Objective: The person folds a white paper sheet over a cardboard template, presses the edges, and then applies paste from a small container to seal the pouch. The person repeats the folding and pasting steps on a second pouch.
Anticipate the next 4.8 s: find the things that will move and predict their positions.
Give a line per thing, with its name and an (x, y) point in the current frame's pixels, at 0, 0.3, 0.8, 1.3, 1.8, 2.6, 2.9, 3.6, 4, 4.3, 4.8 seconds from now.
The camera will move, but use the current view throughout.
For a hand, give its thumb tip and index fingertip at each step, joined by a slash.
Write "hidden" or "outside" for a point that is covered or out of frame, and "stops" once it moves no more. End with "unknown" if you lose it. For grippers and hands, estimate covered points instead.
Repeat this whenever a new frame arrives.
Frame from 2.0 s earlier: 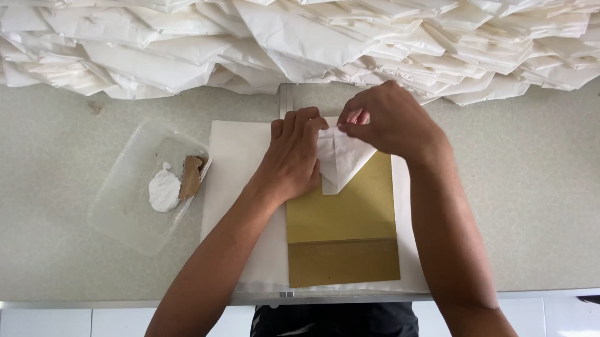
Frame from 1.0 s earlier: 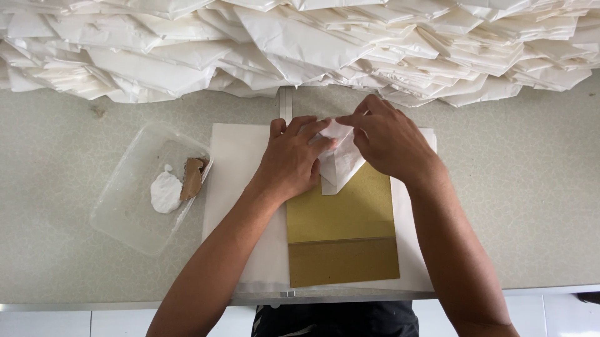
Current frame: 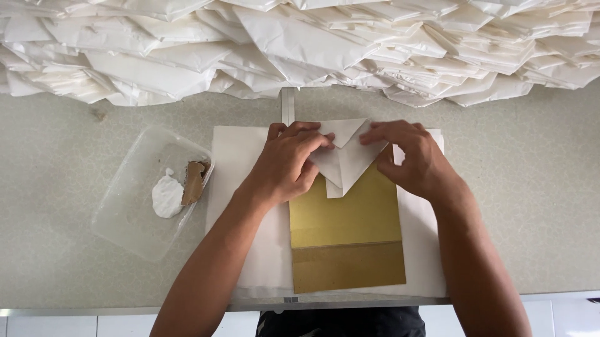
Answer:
white paper pouch: (343, 156) (342, 154) (343, 141) (342, 152) (346, 153) (345, 151) (345, 152) (343, 142) stops
left hand: (307, 163)/(327, 150) (308, 164)/(321, 158) (326, 163)/(319, 163) (324, 180)/(323, 173) (319, 186)/(329, 180) (315, 169)/(319, 162) (318, 169)/(317, 166) (321, 164)/(315, 164) (323, 159)/(309, 164) (323, 153)/(310, 158) (320, 161)/(349, 148)
right hand: (388, 155)/(363, 142) (370, 165)/(367, 154) (359, 161)/(361, 152) (360, 180)/(362, 173) (369, 171)/(369, 153) (376, 159)/(378, 152) (374, 163)/(376, 155) (368, 159)/(371, 156) (363, 151)/(371, 157) stops

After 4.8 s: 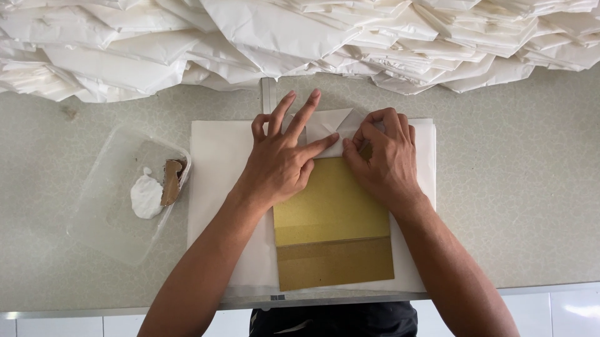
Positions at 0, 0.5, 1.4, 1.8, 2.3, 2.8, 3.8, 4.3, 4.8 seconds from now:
white paper pouch: (325, 133) (326, 138) (323, 136) (322, 137) (323, 138) (326, 136) (328, 138) (325, 138) (323, 148)
yellow cardboard template: (332, 220) (332, 220) (332, 220) (332, 220) (332, 220) (332, 220) (329, 226) (330, 226) (317, 236)
left hand: (304, 156)/(334, 142) (303, 153)/(326, 129) (291, 149)/(318, 121) (293, 147)/(319, 123) (305, 150)/(321, 120) (302, 155)/(320, 120) (315, 143)/(325, 135) (295, 142)/(314, 129) (305, 135)/(312, 133)
right hand: (349, 143)/(362, 152) (341, 144)/(340, 134) (311, 169)/(312, 131) (306, 192)/(299, 158) (321, 153)/(327, 114) (363, 146)/(351, 110) (338, 148)/(342, 142) (347, 138)/(340, 124) (340, 139)/(359, 146)

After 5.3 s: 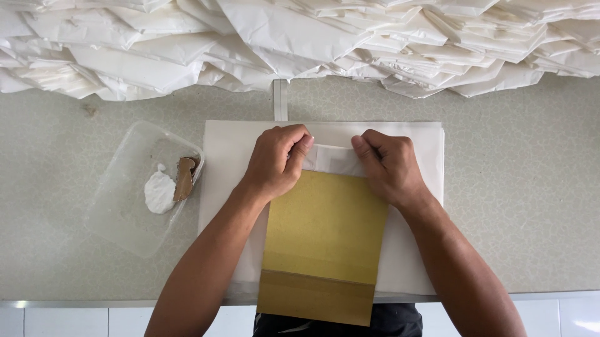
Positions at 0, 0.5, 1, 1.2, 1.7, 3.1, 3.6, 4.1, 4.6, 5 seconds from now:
white paper pouch: (333, 159) (336, 163) (341, 169) (334, 142) (303, 117) (295, 129) (296, 127) (293, 126) (251, 140) (251, 141)
yellow cardboard template: (324, 243) (329, 248) (329, 255) (338, 232) (330, 202) (330, 211) (330, 210) (330, 208) (314, 232) (313, 232)
left hand: (308, 135)/(305, 156) (314, 140)/(311, 158) (330, 149)/(326, 157) (307, 130)/(307, 140) (272, 113)/(276, 124) (277, 127)/(278, 132) (276, 125)/(276, 132) (274, 123)/(274, 132) (230, 130)/(236, 142) (232, 132)/(232, 143)
right hand: (358, 137)/(363, 162) (354, 151)/(350, 160) (353, 154)/(348, 161) (364, 145)/(355, 136) (351, 157)/(344, 144) (359, 141)/(381, 130) (366, 148)/(378, 133) (365, 142)/(360, 141) (363, 153)/(353, 157) (359, 158)/(351, 164)

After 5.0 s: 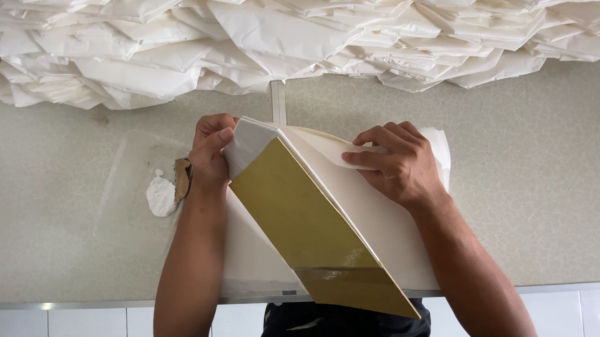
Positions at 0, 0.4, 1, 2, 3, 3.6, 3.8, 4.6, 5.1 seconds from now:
white paper pouch: (251, 142) (254, 140) (290, 120) (269, 132) (303, 151) (296, 160) (302, 160) (295, 150) (292, 151)
yellow cardboard template: (315, 230) (318, 227) (333, 199) (298, 218) (386, 219) (380, 227) (383, 230) (378, 219) (380, 218)
left hand: (232, 135)/(233, 145) (236, 132)/(234, 146) (272, 126)/(271, 123) (258, 123)/(248, 111) (256, 127)/(254, 122) (252, 134)/(247, 128) (250, 140)/(246, 122) (250, 126)/(242, 115) (260, 128)/(255, 120)
right hand: (358, 155)/(349, 162) (361, 148)/(350, 153) (374, 150)/(362, 146) (268, 115)/(301, 129) (382, 162)/(383, 143) (381, 164)/(373, 151) (383, 168)/(377, 157) (368, 161)/(377, 148) (352, 161)/(375, 136)

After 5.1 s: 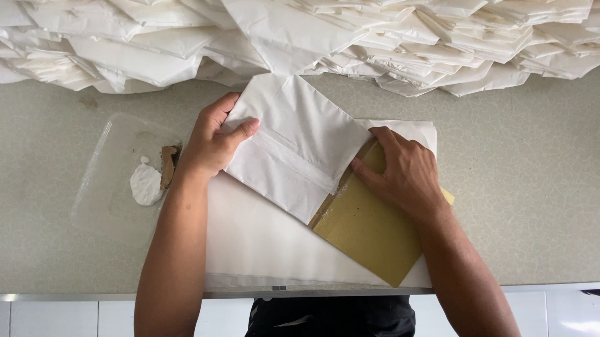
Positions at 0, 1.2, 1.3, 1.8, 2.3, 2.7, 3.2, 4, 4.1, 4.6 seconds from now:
white paper pouch: (292, 146) (295, 145) (294, 145) (294, 146) (296, 146) (296, 145) (299, 147) (308, 162) (306, 157) (310, 154)
yellow cardboard template: (375, 215) (375, 216) (374, 217) (374, 218) (375, 218) (375, 218) (381, 220) (399, 256) (394, 248) (384, 237)
left hand: (263, 121)/(258, 112) (260, 118)/(256, 113) (262, 117)/(260, 112) (252, 112)/(256, 112) (251, 110)/(255, 110) (246, 102)/(257, 105) (233, 99)/(231, 113) (226, 111)/(218, 127) (225, 105)/(211, 124) (241, 102)/(239, 119)
right hand: (350, 159)/(373, 136) (351, 158)/(371, 133) (354, 159)/(370, 131) (355, 159)/(374, 138) (359, 158)/(375, 143) (356, 153)/(377, 144) (363, 153)/(381, 137) (382, 190)/(417, 167) (376, 183)/(415, 160) (371, 176)/(401, 164)

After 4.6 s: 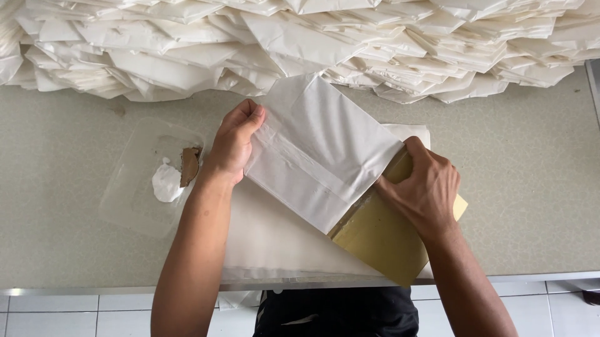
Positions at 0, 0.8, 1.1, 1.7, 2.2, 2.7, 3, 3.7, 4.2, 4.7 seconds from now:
white paper pouch: (319, 152) (323, 154) (321, 153) (322, 157) (313, 156) (319, 164) (317, 164) (319, 166) (189, 112) (340, 182)
yellow cardboard template: (388, 225) (398, 232) (394, 231) (393, 234) (386, 229) (400, 250) (396, 247) (390, 238) (409, 226) (380, 249)
left hand: (258, 105)/(256, 120) (266, 104)/(264, 117) (275, 107)/(274, 116) (274, 108)/(273, 120) (258, 112)/(256, 122) (249, 115)/(239, 133) (256, 114)/(257, 125) (264, 124)/(264, 134) (97, 106)/(95, 116) (294, 111)/(293, 123)
right hand: (374, 169)/(401, 159) (383, 181)/(410, 153) (364, 179)/(389, 139) (360, 179)/(388, 140) (377, 178)/(394, 147) (388, 198)/(414, 173) (406, 169)/(408, 172) (395, 173)/(401, 179) (458, 201)/(466, 198) (391, 167)/(393, 167)

